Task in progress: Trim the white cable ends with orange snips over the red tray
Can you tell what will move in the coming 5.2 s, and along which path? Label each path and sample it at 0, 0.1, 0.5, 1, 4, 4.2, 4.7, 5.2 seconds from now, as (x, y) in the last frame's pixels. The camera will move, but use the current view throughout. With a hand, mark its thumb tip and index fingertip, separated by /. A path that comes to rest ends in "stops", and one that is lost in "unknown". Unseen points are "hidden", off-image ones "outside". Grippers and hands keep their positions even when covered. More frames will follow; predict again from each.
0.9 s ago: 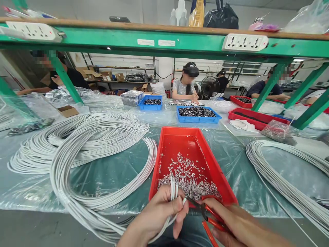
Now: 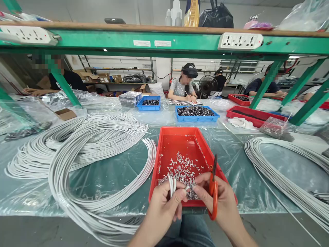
orange-handled snips: (213, 189) (211, 194) (214, 202) (211, 201) (199, 192) (198, 194) (197, 196) (198, 199)
small bunch of white cables: (173, 188) (175, 188) (178, 190) (174, 186) (169, 179) (169, 180) (173, 183) (174, 185)
left hand: (186, 187)/(184, 198) (186, 187)/(185, 198) (191, 195)/(187, 209) (185, 187)/(183, 205) (182, 176)/(180, 182) (181, 174)/(180, 181) (189, 181)/(184, 186) (189, 184)/(188, 191)
right hand: (189, 192)/(195, 183) (190, 189)/(194, 188) (189, 199)/(196, 202) (189, 190)/(192, 192) (202, 204)/(194, 185) (201, 212)/(193, 185) (201, 222)/(196, 186) (210, 231)/(196, 189)

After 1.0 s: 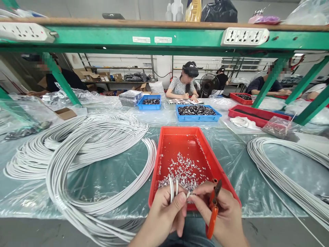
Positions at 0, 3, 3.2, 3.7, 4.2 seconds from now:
orange-handled snips: (214, 207) (201, 197) (199, 199) (199, 200) (200, 204)
small bunch of white cables: (175, 191) (170, 183) (169, 183) (173, 187) (174, 189)
left hand: (186, 191)/(184, 210) (183, 180)/(181, 185) (182, 178)/(181, 184) (190, 185)/(185, 190) (190, 188)/(189, 195)
right hand: (191, 195)/(193, 198) (204, 210)/(195, 189) (204, 218)/(195, 189) (203, 228)/(198, 190) (212, 238)/(197, 193)

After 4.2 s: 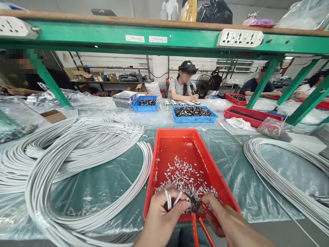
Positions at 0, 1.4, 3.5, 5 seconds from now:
orange-handled snips: (199, 213) (203, 206) outside (215, 205)
small bunch of white cables: (171, 200) (172, 202) (172, 238) (176, 216)
left hand: (189, 198)/(187, 207) (187, 206)/(184, 214) (188, 234)/outside (195, 209)/(191, 225)
right hand: outside/(196, 201) (188, 206)/(196, 213) outside/(207, 241) (192, 205)/(199, 209)

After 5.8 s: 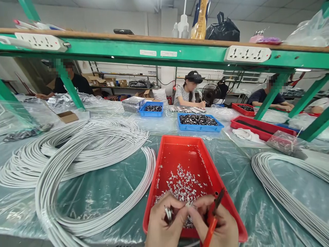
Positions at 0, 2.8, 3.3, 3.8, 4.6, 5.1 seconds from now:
orange-handled snips: hidden hidden hidden (233, 246) outside (221, 223)
small bunch of white cables: (172, 213) (169, 237) (166, 239) outside outside outside
left hand: (187, 206)/(184, 220) (185, 240)/outside (184, 239)/(181, 246) outside outside unknown

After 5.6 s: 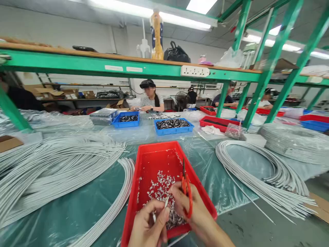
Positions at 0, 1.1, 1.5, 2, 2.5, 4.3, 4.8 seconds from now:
orange-handled snips: (186, 187) (183, 197) (184, 204) (185, 206) (184, 193) hidden hidden
small bunch of white cables: (161, 209) (156, 219) (155, 222) (155, 230) (155, 216) (161, 217) (163, 225)
right hand: (171, 189)/(172, 198) (168, 200)/(165, 218) (161, 213)/(156, 219) (160, 215)/(164, 221) (168, 193)/(174, 216) unknown

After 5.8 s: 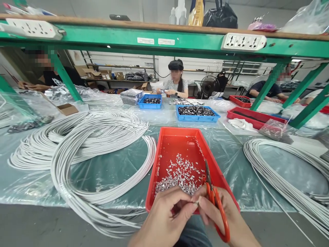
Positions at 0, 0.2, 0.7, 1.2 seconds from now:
small bunch of white cables: (195, 202) (201, 217) (195, 203) (193, 202)
left hand: (195, 203)/(195, 211) (202, 216)/(202, 224) (199, 205)/(190, 214) (196, 206)/(193, 212)
right hand: (196, 197)/(196, 208) (200, 198)/(204, 216) (198, 195)/(203, 214) (200, 184)/(200, 196)

